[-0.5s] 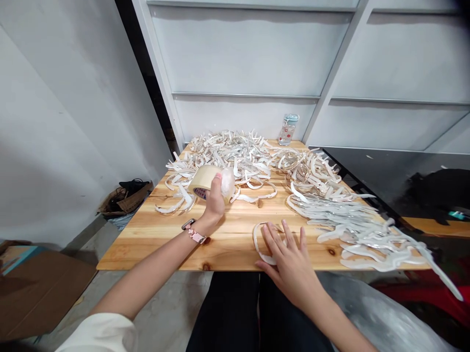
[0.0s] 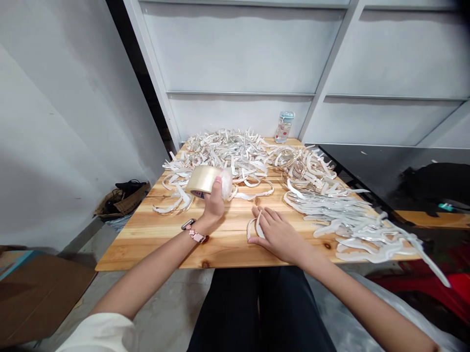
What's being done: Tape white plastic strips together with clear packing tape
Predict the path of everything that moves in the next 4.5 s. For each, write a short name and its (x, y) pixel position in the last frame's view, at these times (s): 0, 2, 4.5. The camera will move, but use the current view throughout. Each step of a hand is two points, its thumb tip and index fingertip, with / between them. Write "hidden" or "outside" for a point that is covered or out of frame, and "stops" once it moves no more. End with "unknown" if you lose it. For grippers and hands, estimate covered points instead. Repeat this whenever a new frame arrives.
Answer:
roll of clear packing tape: (207, 182) (223, 189) (262, 215)
curved white plastic strips with gold edges: (256, 225) (268, 266) (279, 262)
left hand: (220, 173)/(220, 172) (236, 188)/(240, 182) (287, 248)/(281, 247)
right hand: (251, 237)/(255, 209) (273, 276)/(262, 287) (280, 271)/(269, 277)

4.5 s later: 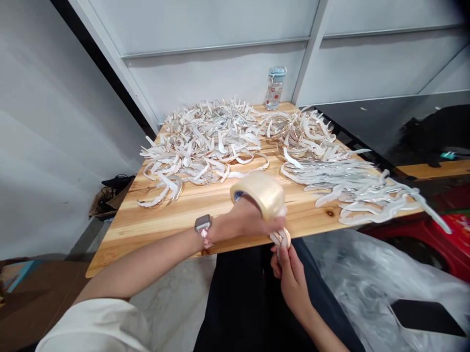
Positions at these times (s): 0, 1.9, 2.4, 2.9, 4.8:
roll of clear packing tape: (258, 195) (256, 183) (255, 206) (280, 233) hidden
left hand: (288, 225)/(282, 224) (286, 210)/(282, 215) (286, 240)/(289, 222) (290, 261)/(286, 249) unknown
right hand: (283, 248)/(272, 254) (280, 246)/(269, 259) (276, 248)/(266, 260) (277, 254)/(272, 272) (281, 248)/(273, 261)

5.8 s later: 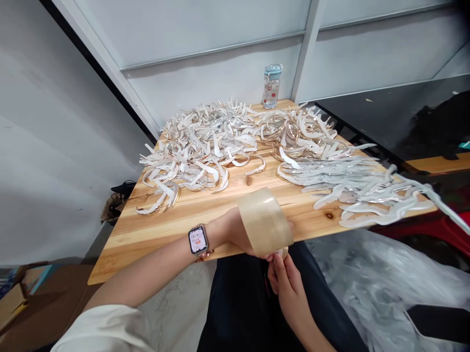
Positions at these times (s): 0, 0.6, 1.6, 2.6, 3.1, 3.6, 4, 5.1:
roll of clear packing tape: (264, 222) (241, 176) (255, 213) (246, 203) (241, 197) (237, 193) (256, 209) (260, 214)
curved white plastic strips with gold edges: (282, 253) (275, 235) (288, 220) (328, 184) (250, 285) (260, 273) (267, 273) (260, 264)
left hand: (272, 249)/(280, 234) (253, 174)/(264, 181) (266, 226)/(285, 229) (244, 187)/(273, 191) unknown
right hand: (274, 253)/(269, 265) (276, 251)/(268, 261) (317, 185)/(298, 189) (317, 196)/(296, 201) (259, 258)/(251, 273) (258, 260)/(250, 276) (264, 278)/(260, 289) (265, 256)/(253, 270)

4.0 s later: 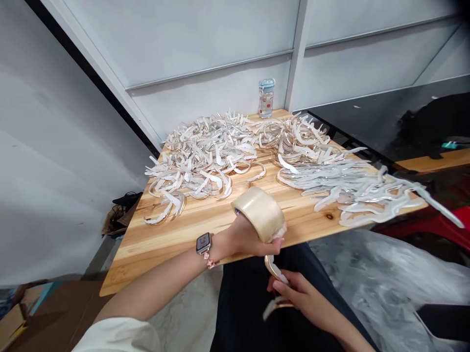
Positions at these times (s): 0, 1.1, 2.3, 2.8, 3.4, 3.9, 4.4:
roll of clear packing tape: (260, 214) (264, 218) (260, 207) (253, 205) (245, 203) (250, 208) (248, 201)
curved white plastic strips with gold edges: (275, 277) (268, 268) (273, 256) (274, 251) (285, 245) (279, 246) (276, 247)
left hand: (280, 243)/(280, 235) (286, 248)/(276, 243) (283, 226)/(281, 222) unknown
right hand: (273, 281)/(270, 293) (272, 259)/(262, 275) (279, 258)/(273, 268) (285, 256)/(275, 258) (289, 249)/(288, 265) (281, 253)/(277, 268) (281, 253)/(276, 267)

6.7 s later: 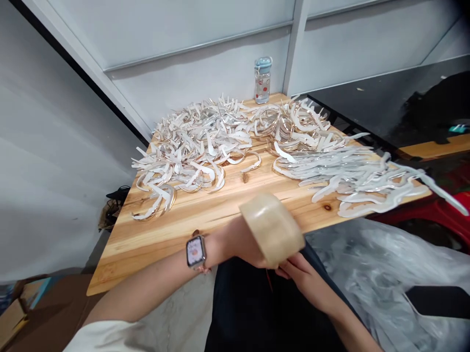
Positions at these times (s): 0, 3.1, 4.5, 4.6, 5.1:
roll of clear packing tape: (272, 229) (276, 217) (279, 224) (259, 197) (245, 188)
curved white plastic strips with gold edges: hidden (262, 264) (264, 251) (264, 250) (264, 245)
left hand: (277, 260)/(283, 245) (285, 251)/(280, 242) (287, 264)/(286, 244) (278, 223)/(282, 216) (263, 194)/(272, 195)
right hand: (274, 255)/(273, 273) (271, 264)/(263, 258) (270, 256)/(269, 266) (268, 253)/(265, 265) (268, 252)/(264, 262)

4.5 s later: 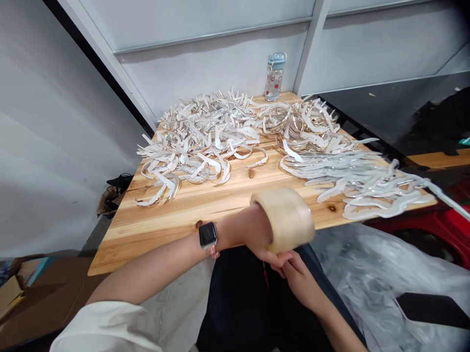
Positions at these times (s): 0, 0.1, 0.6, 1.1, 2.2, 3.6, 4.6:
roll of clear packing tape: (283, 219) (265, 191) (252, 181) (241, 180) (265, 209) (261, 188) (258, 192)
curved white plastic strips with gold edges: (266, 245) (266, 244) (266, 239) (273, 237) (286, 230) (260, 246) (284, 232)
left hand: (290, 258)/(289, 239) (284, 218)/(286, 212) (271, 188)/(278, 191) (256, 180)/(268, 186) (276, 249)/(276, 242) (284, 202)/(283, 205) (279, 214)/(280, 213)
right hand: (272, 249)/(269, 260) (271, 246)/(266, 258) (271, 246)/(265, 256) (278, 245)/(271, 252) (277, 247)/(268, 248) (263, 257)/(259, 268) (279, 243)/(272, 254)

